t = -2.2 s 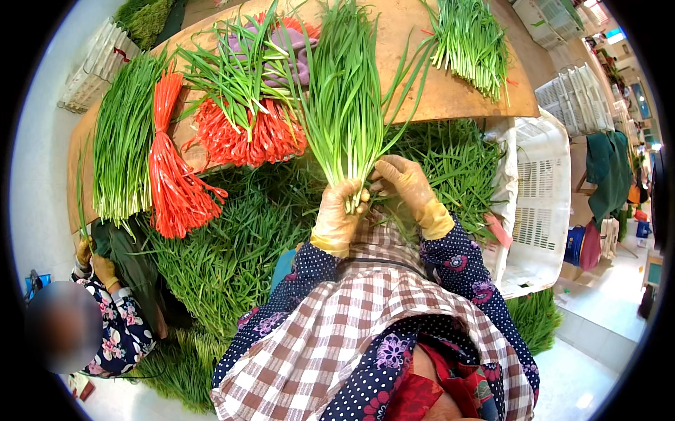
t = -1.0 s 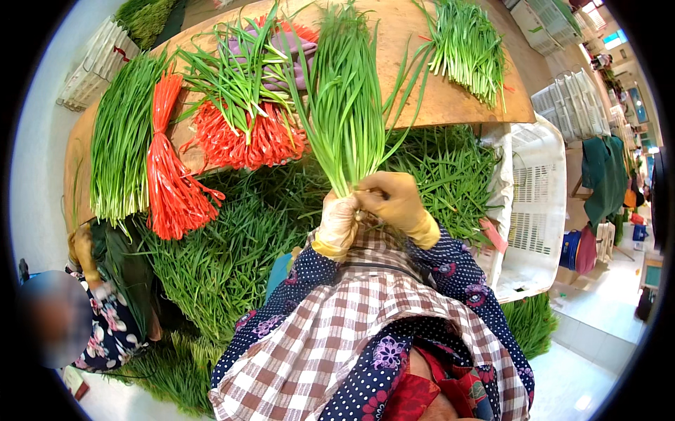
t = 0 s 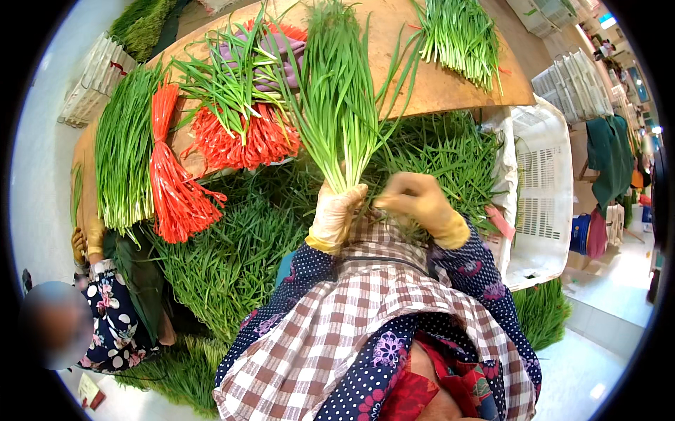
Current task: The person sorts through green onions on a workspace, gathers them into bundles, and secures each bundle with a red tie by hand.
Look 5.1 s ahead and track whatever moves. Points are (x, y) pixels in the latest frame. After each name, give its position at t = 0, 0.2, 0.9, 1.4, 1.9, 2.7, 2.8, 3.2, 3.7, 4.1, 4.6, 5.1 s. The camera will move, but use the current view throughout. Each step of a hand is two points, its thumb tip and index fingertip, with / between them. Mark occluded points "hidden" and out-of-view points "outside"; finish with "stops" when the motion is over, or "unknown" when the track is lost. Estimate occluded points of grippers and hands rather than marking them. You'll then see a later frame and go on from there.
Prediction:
bunch of green onions: (340, 105) (345, 100) (354, 91) (362, 119) (375, 124) outside outside outside outside (456, 37) (463, 34) (459, 31)
left hand: (365, 187)/(358, 166) (356, 178)/(357, 165) (371, 167)/(384, 159) (402, 217)/(406, 224) (381, 151)/(382, 142) outside outside outside outside (469, 10)/(465, 13) (465, 2)/outside (476, 33)/(458, 8)
right hand: (386, 201)/(385, 200) (416, 197)/(425, 176) (437, 184)/(440, 180) (369, 173)/(360, 168) (380, 179)/(382, 152) (389, 22)/outside (388, 20)/outside (393, 9)/outside outside (466, 18)/(470, 24) (478, 16)/(491, 24) (470, 19)/(472, 32)

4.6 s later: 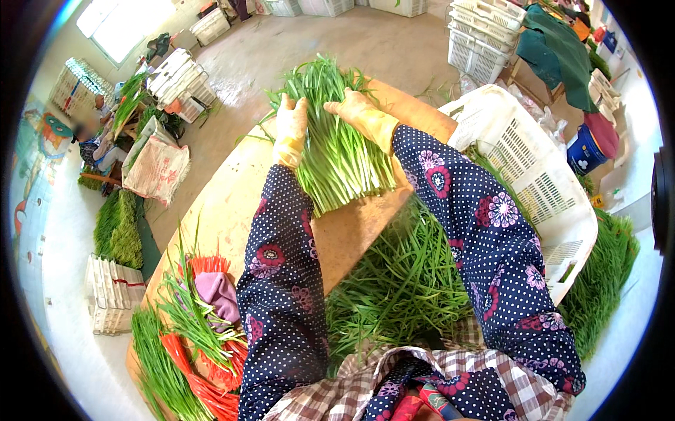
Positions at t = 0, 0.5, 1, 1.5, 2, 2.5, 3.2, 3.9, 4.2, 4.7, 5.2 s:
bunch of green onions: hidden hidden hidden hidden hidden hidden hidden (488, 187) (487, 196) (500, 179) (587, 178)
left hand: (306, 99)/(289, 95) (344, 114)/(313, 101) (338, 114)/(310, 102) (284, 102)/(277, 85) (399, 164)/(386, 135) (471, 200)/(467, 180) (469, 168)/(463, 155) (475, 172)/(484, 152) (466, 201)/(478, 180) (451, 220)/(459, 202) (454, 214)/(466, 200)
right hand: (324, 108)/(347, 92) (323, 113)/(341, 115) (317, 116)/(341, 104) (341, 108)/(367, 83) (483, 192)/(483, 185) (433, 190)/(443, 169) (442, 203)/(441, 194) (492, 190)/(494, 172) (490, 186)/(495, 169) (506, 186)/(519, 173) (614, 177)/(619, 172)

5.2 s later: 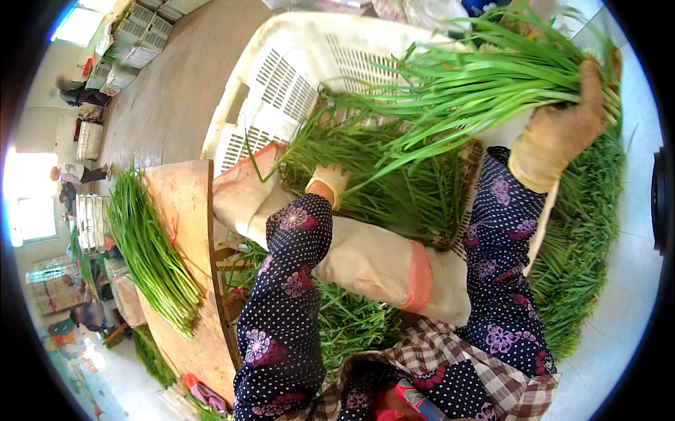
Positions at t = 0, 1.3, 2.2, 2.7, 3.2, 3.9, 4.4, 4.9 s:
bunch of green onions: (496, 89) (150, 417) (245, 366) (250, 367) (258, 371) (244, 391) (237, 343) (238, 344)
left hand: (336, 206)/(346, 173) (209, 416)/(195, 370) (241, 378)/(239, 364) (242, 377)/(244, 358) (244, 377)/(246, 361) (187, 388)/(179, 368) (181, 352)/(179, 343) (181, 356)/(177, 342)
right hand: (569, 66)/(574, 47) outside/(135, 420) (286, 369)/(272, 327) (277, 374)/(266, 339) (285, 379)/(275, 365) (261, 386)/(257, 372) (240, 352)/(231, 352) (289, 374)/(279, 353)

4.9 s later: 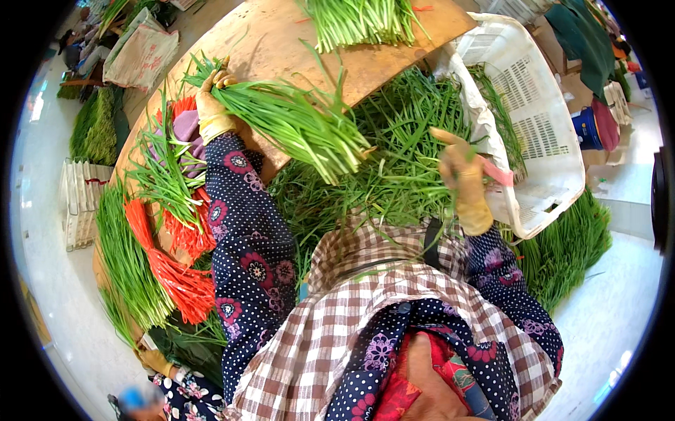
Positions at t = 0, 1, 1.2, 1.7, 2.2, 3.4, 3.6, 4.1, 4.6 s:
bunch of green onions: (290, 121) (263, 144) (249, 150) (236, 226) (280, 296) (276, 306) (287, 295) (287, 300) (290, 295)
left hand: (209, 75)/(224, 60) (171, 90)/(190, 49) (159, 108)/(170, 65) (131, 297)/(107, 310) (192, 361)/(177, 385) (221, 366)/(219, 390) (225, 364)/(221, 391) (223, 362)/(217, 387) (220, 360)/(211, 381)
right hand: (440, 146)/(429, 127) (341, 180)/(336, 177) (392, 223)/(382, 215) (337, 177)/(333, 167) (364, 243)/(353, 214) (337, 265)/(333, 255) (347, 257)/(349, 250) (343, 254)/(338, 245) (377, 231)/(373, 212)

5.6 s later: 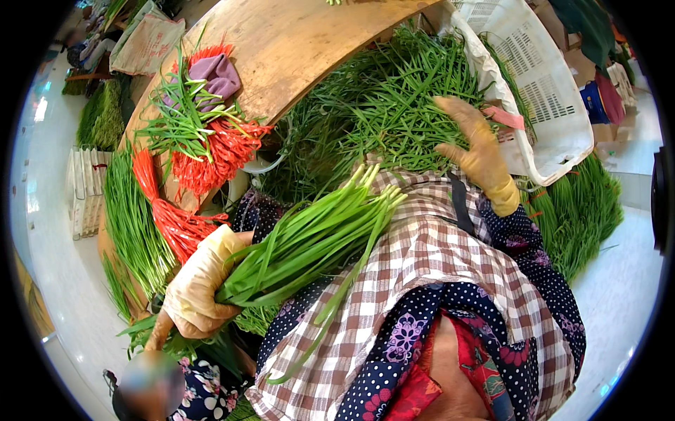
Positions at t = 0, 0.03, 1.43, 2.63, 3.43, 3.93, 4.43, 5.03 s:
bunch of green onions: (299, 244) (300, 237) (302, 85) (309, 83) (307, 84) (300, 86) (304, 81) (287, 62)
left hand: (198, 326)/(204, 335) (189, 320)/(197, 329) (242, 33)/(250, 38) (233, 50)/(235, 54) (232, 51)/(232, 54) (227, 55)/(230, 59) (234, 33)/(204, 53) (196, 54)/(189, 53)
right hand: (435, 152)/(441, 100) (429, 170)/(426, 105) (348, 84)/(347, 74) (365, 103)/(355, 94) (352, 134)/(349, 125) (341, 126)/(333, 116) (426, 131)/(438, 94) (473, 156)/(479, 149)

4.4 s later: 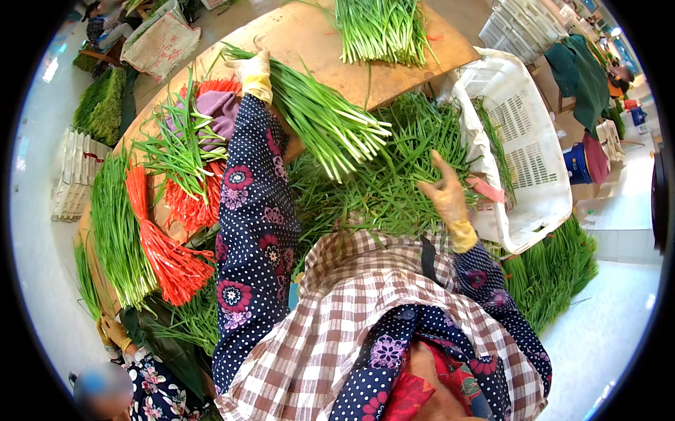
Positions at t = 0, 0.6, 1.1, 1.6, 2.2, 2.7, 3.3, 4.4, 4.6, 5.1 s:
bunch of green onions: (319, 114) (316, 108) (306, 104) (308, 103) (304, 108) (300, 109) (297, 111) (299, 110) (303, 112) (313, 108)
left hand: (265, 52)/(232, 63) (237, 79)/(228, 71) (317, 142)/(332, 142) (330, 142)/(342, 143) (334, 138)/(347, 130) (334, 141)/(342, 138) (327, 148)/(334, 146) (319, 148)/(333, 146) (321, 147)/(331, 149) (340, 149)/(345, 145)
right hand: (418, 187)/(435, 156) (454, 211)/(461, 205) (367, 102)/(375, 90) (369, 106)/(376, 106) (357, 133)/(360, 135) (352, 144)/(357, 107) (350, 163)/(350, 157) (349, 191)/(347, 183) (344, 165)/(339, 167) (346, 173)/(346, 174)

